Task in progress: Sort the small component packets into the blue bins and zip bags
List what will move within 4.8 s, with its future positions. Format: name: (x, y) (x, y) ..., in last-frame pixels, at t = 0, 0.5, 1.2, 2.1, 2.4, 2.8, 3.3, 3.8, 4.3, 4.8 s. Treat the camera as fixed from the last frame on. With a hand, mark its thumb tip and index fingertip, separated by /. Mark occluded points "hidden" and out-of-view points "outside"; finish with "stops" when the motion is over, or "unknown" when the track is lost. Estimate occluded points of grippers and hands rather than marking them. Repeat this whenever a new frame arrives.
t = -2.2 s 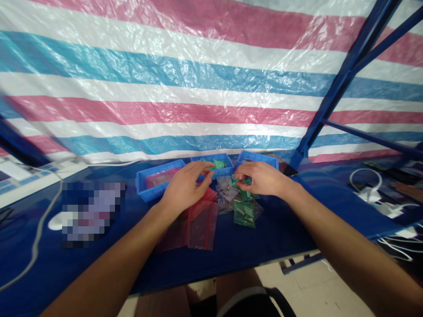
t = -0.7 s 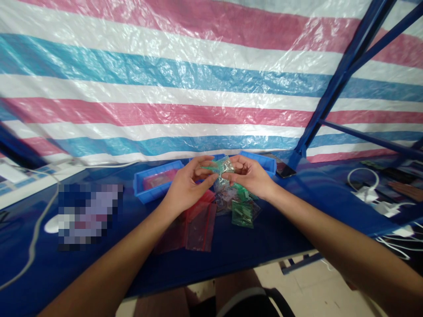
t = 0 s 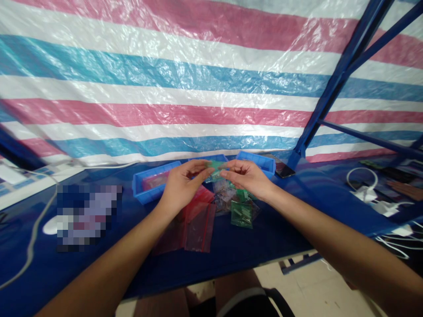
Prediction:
green component packet: (217, 171) (217, 173) (218, 169) (216, 173) (220, 174) (201, 161) (206, 165) hidden hidden hidden
left hand: (215, 171)/(212, 166) (217, 182)/(221, 171) (217, 176)/(217, 174) (218, 176)/(215, 159) (225, 189)/(225, 175) (197, 162)/(195, 155) (197, 172)/(204, 171) (203, 174)/(207, 169) (208, 177)/(209, 172) (214, 177)/(216, 168)
right hand: (221, 174)/(222, 172) (224, 173)/(232, 178) (222, 175)/(223, 173) (221, 175)/(221, 175) (225, 169)/(222, 165) (228, 160)/(223, 168) (228, 161)/(225, 172) (227, 162)/(225, 173) (220, 189)/(218, 186) (224, 178)/(219, 177)

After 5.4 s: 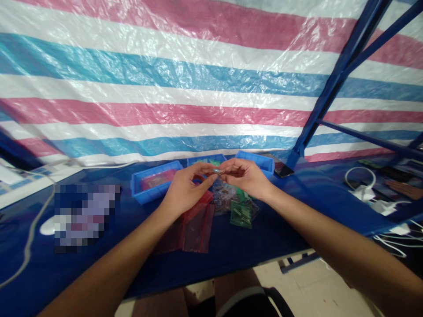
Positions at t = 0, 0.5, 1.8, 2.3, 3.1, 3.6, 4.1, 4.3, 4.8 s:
left hand: (218, 176)/(217, 171) (217, 175)/(217, 176) (216, 181)/(216, 180) (211, 184)/(215, 178) (221, 180)/(221, 177) (218, 179)/(219, 171) (216, 175)/(213, 175) (216, 177)/(214, 164) (216, 176)/(215, 175)
right hand: (220, 180)/(219, 171) (222, 181)/(220, 170) (218, 178)/(217, 173) (218, 185)/(215, 173) (219, 185)/(217, 172) (224, 173)/(225, 163) (222, 172)/(219, 172) (221, 174)/(220, 168) (220, 179)/(216, 175)

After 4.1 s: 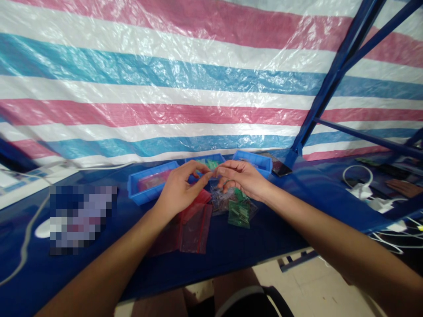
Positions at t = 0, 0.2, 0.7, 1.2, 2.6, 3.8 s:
small clear component packet: (214, 173) (214, 174) (213, 174) (250, 152) hidden hidden
left hand: (213, 176)/(211, 175) (214, 177)/(212, 165) (214, 177)/(213, 175) (209, 175)/(207, 159) (216, 179)/(211, 167) (216, 179)/(214, 172)
right hand: (219, 173)/(216, 173) (219, 175)/(218, 168) (218, 180)/(214, 176) (248, 152)/(250, 151) (216, 183)/(215, 173) (213, 184)/(213, 173)

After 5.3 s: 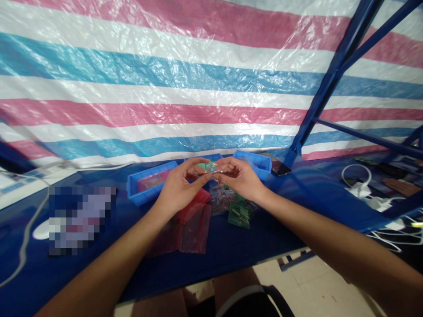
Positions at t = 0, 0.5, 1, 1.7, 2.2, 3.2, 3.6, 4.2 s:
small clear component packet: (211, 169) (211, 174) (210, 172) (213, 173) (213, 173) (223, 160) (253, 150) hidden
left hand: (213, 176)/(210, 164) (209, 176)/(211, 174) (208, 171)/(204, 169) (209, 176)/(211, 177) (217, 180)/(209, 172) stops
right hand: (214, 178)/(215, 167) (218, 175)/(215, 174) (218, 174)/(216, 170) (220, 175)/(216, 175) (217, 175)/(213, 174) (226, 163)/(222, 164) (250, 150)/(249, 149) (223, 204)/(216, 198)

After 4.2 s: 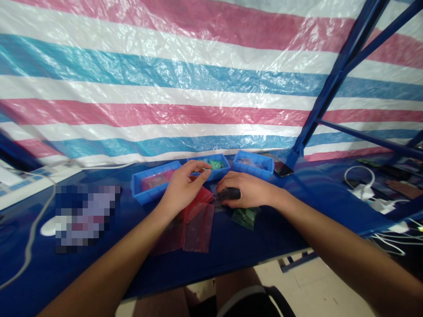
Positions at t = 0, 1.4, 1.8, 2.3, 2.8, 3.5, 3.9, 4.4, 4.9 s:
small clear component packet: (221, 197) (217, 175) (216, 171) (214, 175) (217, 173) (217, 173) (218, 174) (214, 168) (221, 170)
left hand: (211, 171)/(211, 169) (217, 177)/(213, 168) (217, 175)/(212, 166) (213, 176)/(212, 166) (219, 180)/(220, 173) (220, 184)/(217, 161) (215, 175)/(217, 173) (220, 181)/(216, 162) (213, 169)/(214, 168)
right hand: (225, 204)/(219, 198) (220, 176)/(223, 168) (219, 179)/(222, 167) (216, 179)/(219, 170) (222, 168)/(221, 164) (222, 168)/(223, 166) (223, 164)/(220, 172) (221, 170)/(220, 163) (225, 162)/(228, 168)

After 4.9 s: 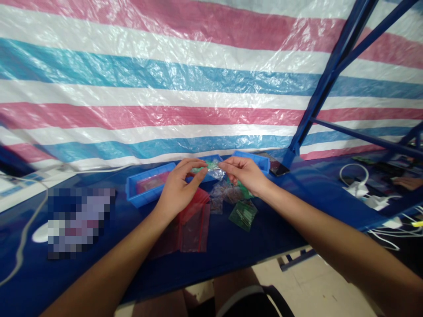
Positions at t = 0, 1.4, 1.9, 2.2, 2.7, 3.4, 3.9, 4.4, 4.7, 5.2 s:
small clear component packet: hidden (218, 177) (217, 177) (218, 174) (211, 174) (211, 175) (210, 168) (213, 175) (212, 175) (210, 175)
left hand: (208, 171)/(209, 169) (214, 182)/(215, 173) (214, 180)/(213, 176) (216, 181)/(213, 170) (210, 186)/(207, 171) (214, 185)/(213, 168) (210, 173)/(209, 162) stops
right hand: (220, 163)/(223, 170) (223, 177)/(221, 177) (219, 170)/(220, 169) (218, 169)/(218, 167) (212, 184)/(211, 168) (216, 182)/(211, 168) (216, 178)/(211, 171) (212, 177)/(216, 176) (212, 176)/(215, 172) (217, 168)/(212, 172)

